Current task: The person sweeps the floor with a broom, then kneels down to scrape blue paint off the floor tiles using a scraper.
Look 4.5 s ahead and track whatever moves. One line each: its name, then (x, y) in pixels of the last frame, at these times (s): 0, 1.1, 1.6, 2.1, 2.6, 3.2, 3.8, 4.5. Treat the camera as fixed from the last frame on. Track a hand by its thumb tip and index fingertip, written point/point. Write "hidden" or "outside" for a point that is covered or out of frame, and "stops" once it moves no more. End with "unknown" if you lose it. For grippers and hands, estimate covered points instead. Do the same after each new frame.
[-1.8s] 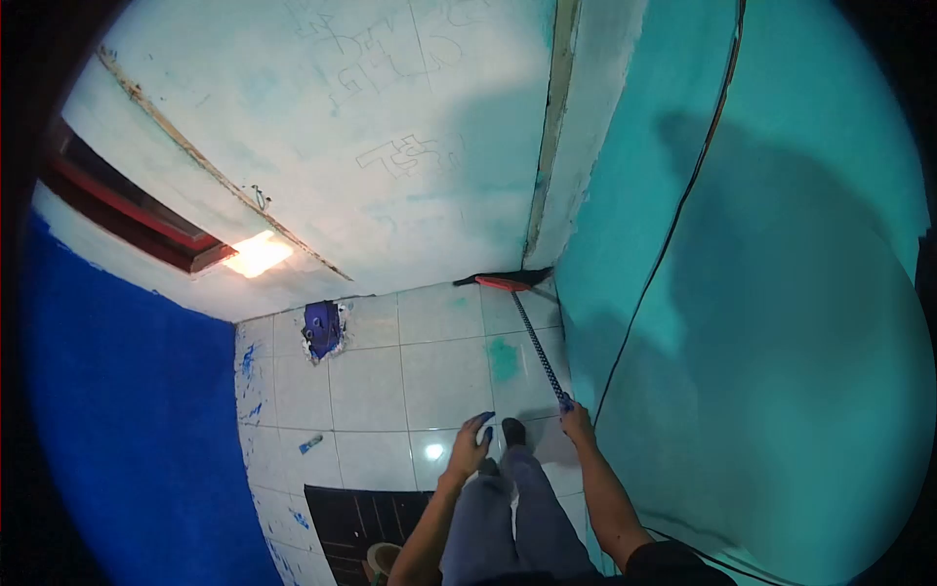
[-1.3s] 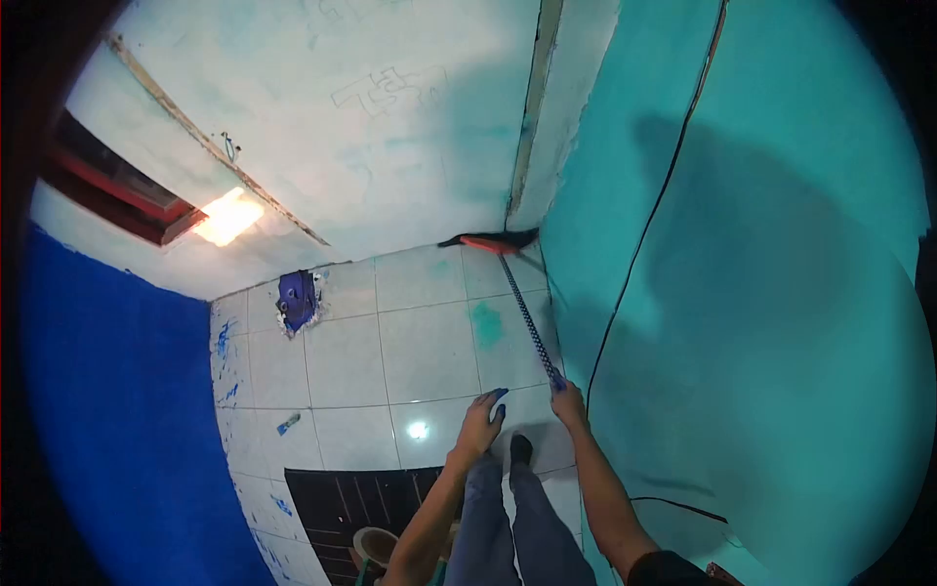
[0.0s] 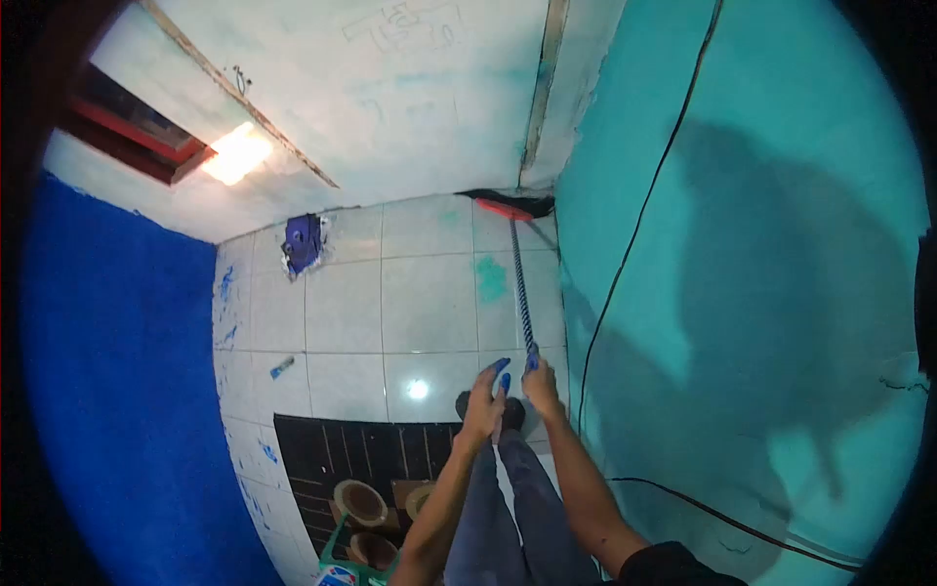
red broom with patterned handle: (518, 267) (415, 251) (409, 301) (421, 302) (452, 300) (499, 321) (393, 332) (472, 453)
left hand: (505, 376)/(504, 358) (426, 383)/(421, 366) (399, 378)/(395, 360) (419, 383)/(416, 363) (452, 392)/(448, 372) (441, 432)/(437, 408) unknown
right hand: (529, 366)/(535, 359) (473, 350)/(477, 339) (481, 388)/(488, 376) (487, 393)/(488, 375) (506, 390)/(507, 385) (498, 407)/(500, 405) (463, 444)/(471, 436) (554, 530)/(565, 518)

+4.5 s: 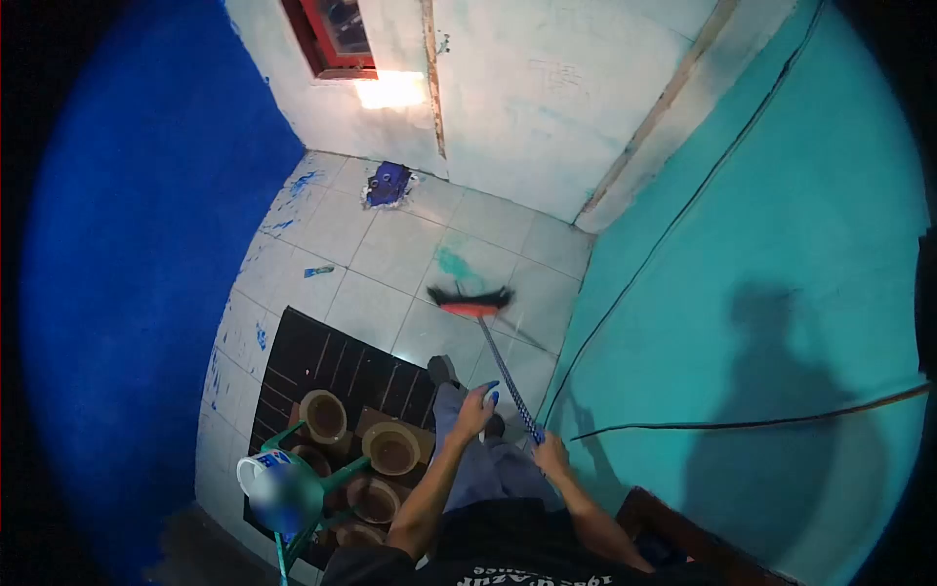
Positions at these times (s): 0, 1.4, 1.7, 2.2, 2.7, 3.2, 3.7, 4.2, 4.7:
red broom with patterned handle: (495, 352) (469, 235) (511, 279) (474, 228) (456, 231) (444, 213) (444, 198) (453, 196) (462, 174)
left hand: (494, 393)/(494, 379) (457, 287)/(456, 277) (487, 292)/(485, 281) (470, 294)/(467, 285) (469, 289)/(464, 278) (441, 265)/(438, 256) (447, 208)/(442, 202) (455, 197)/(447, 194) (462, 196)/(454, 192)
right hand: (528, 439)/(538, 434) (532, 319)/(534, 323) (558, 342)/(565, 344) (527, 282)/(531, 284) (499, 283)/(504, 285) (486, 262)/(493, 263) (486, 235)/(493, 234) (492, 219)/(497, 216) (504, 197)/(512, 198)

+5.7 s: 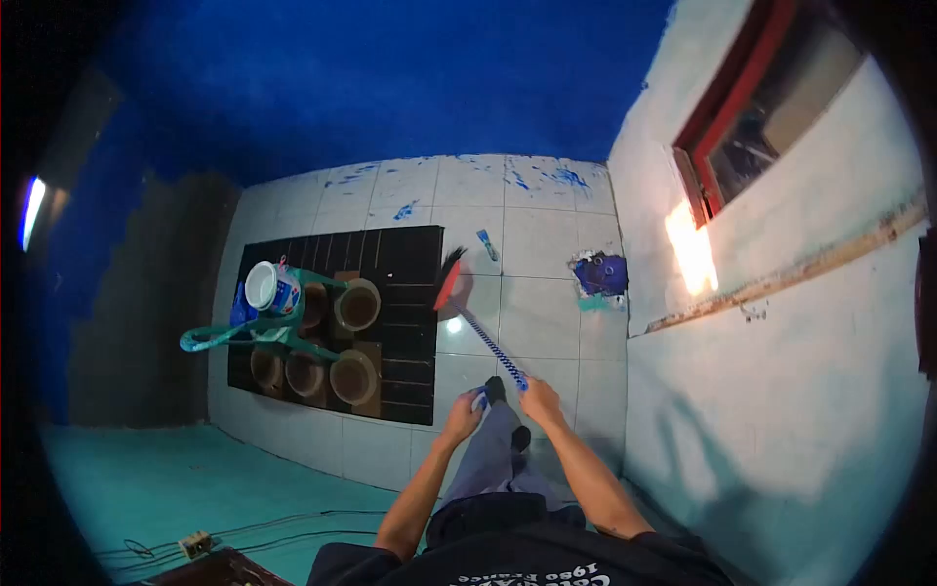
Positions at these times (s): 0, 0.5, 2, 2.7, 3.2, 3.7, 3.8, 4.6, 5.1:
red broom with patterned handle: (480, 333) (553, 324) (592, 286) (662, 245) (621, 317) stops
paint-stained scraper: (488, 245) (488, 245) (488, 245) (488, 245) (488, 245) (488, 245) (488, 245) (484, 238) (504, 227)
left hand: (482, 397)/(482, 383) (490, 350)/(491, 337) (582, 326)/(577, 314) (637, 263)/(631, 248) (598, 261)/(592, 246) (491, 241)/(485, 228) (477, 236)/(473, 224) (477, 241)/(473, 234) (486, 241)/(482, 230)
right hand: (522, 386)/(525, 379) (605, 387)/(608, 376) (654, 291)/(654, 288) (707, 252)/(705, 245) (646, 252)/(640, 229) (542, 238)/(535, 221) (527, 229)/(519, 212) (492, 249)/(485, 238) (510, 231)/(504, 225)

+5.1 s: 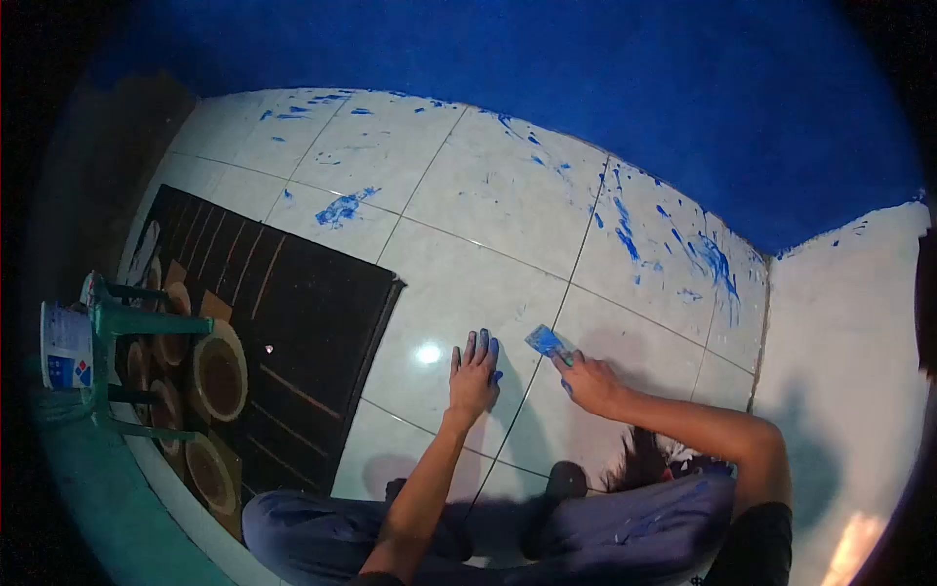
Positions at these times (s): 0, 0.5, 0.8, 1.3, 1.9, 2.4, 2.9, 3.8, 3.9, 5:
paint-stained scraper: (552, 347) (547, 299) (540, 341) (537, 310) (543, 360) (573, 358) (520, 386) (475, 413) (492, 388) (495, 393)
left hand: (494, 370)/(494, 337) (499, 368)/(493, 326) (490, 373)/(482, 332) (470, 375)/(466, 335) (471, 372)/(467, 334) (505, 387)/(500, 348) (464, 397)/(463, 366) (432, 419)/(420, 392) (438, 416)/(424, 388) (460, 423)/(440, 383)
right hand: (564, 375)/(555, 348) (557, 338)/(548, 310) (558, 368)/(546, 341) (545, 351)/(531, 322) (564, 392)/(551, 364) (578, 396)/(568, 366) (549, 404)/(523, 392) (510, 414)/(480, 414) (521, 400)/(492, 397) (522, 404)/(497, 402)

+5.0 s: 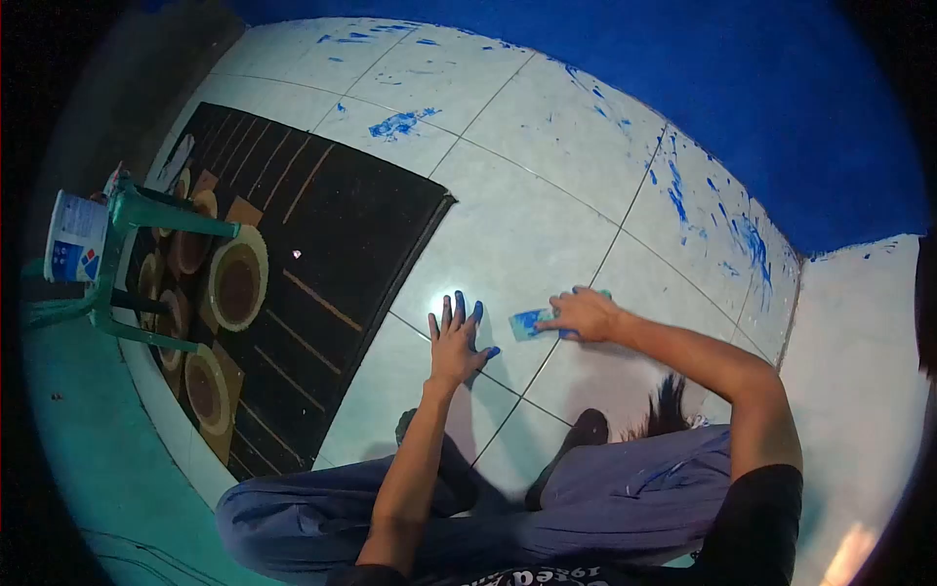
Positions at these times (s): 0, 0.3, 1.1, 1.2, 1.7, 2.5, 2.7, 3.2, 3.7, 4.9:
paint-stained scraper: (536, 322) (576, 275) (616, 279) (614, 276) (646, 305) (690, 297) (665, 320) (676, 316) (686, 309) (685, 306)
left hand: (493, 350)/(479, 303) (502, 346)/(485, 298) (550, 329)/(557, 294) (553, 327)/(561, 292) (584, 320)/(587, 285) (643, 309)/(652, 278) stops
right hand: (561, 338)/(537, 331) (597, 295)/(578, 280) (618, 315)/(611, 287) (616, 311)/(610, 283) (639, 336)/(644, 304) (679, 329)/(682, 301) (662, 350)/(661, 320) (671, 346)/(675, 312) stops

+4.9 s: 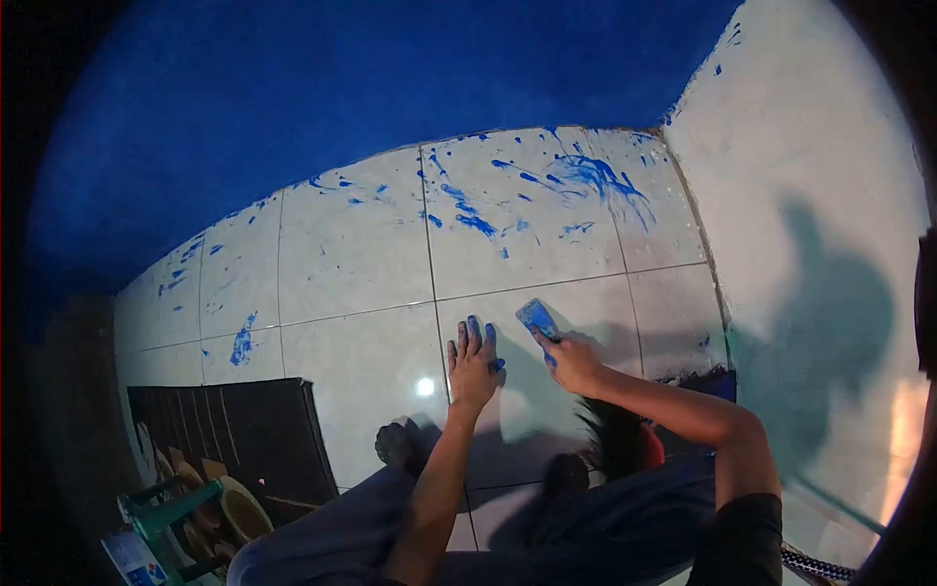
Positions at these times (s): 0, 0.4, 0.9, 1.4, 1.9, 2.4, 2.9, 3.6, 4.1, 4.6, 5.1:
paint-stained scraper: (540, 322) (542, 326) (519, 271) (505, 272) (492, 236) (487, 234) (515, 228) (512, 226) (515, 219) (507, 199) (499, 160)
left hand: (496, 362)/(490, 323) (497, 360)/(490, 323) (469, 280)/(464, 252) (459, 253)/(455, 223) (457, 256)/(447, 226) (455, 254)/(445, 228) (461, 251)/(446, 225) (476, 249)/(465, 224) (480, 236)/(465, 205) (484, 229)/(467, 199) (484, 229)/(467, 198)
right hand: (554, 363)/(538, 328) (553, 362)/(537, 329) (532, 304)/(522, 276) (505, 304)/(505, 277) (491, 266)/(494, 255) (487, 267)/(487, 246) (512, 267)/(517, 244) (509, 266)/(515, 243) (512, 254)/(514, 231) (504, 223)/(508, 205) (497, 189)/(499, 173)

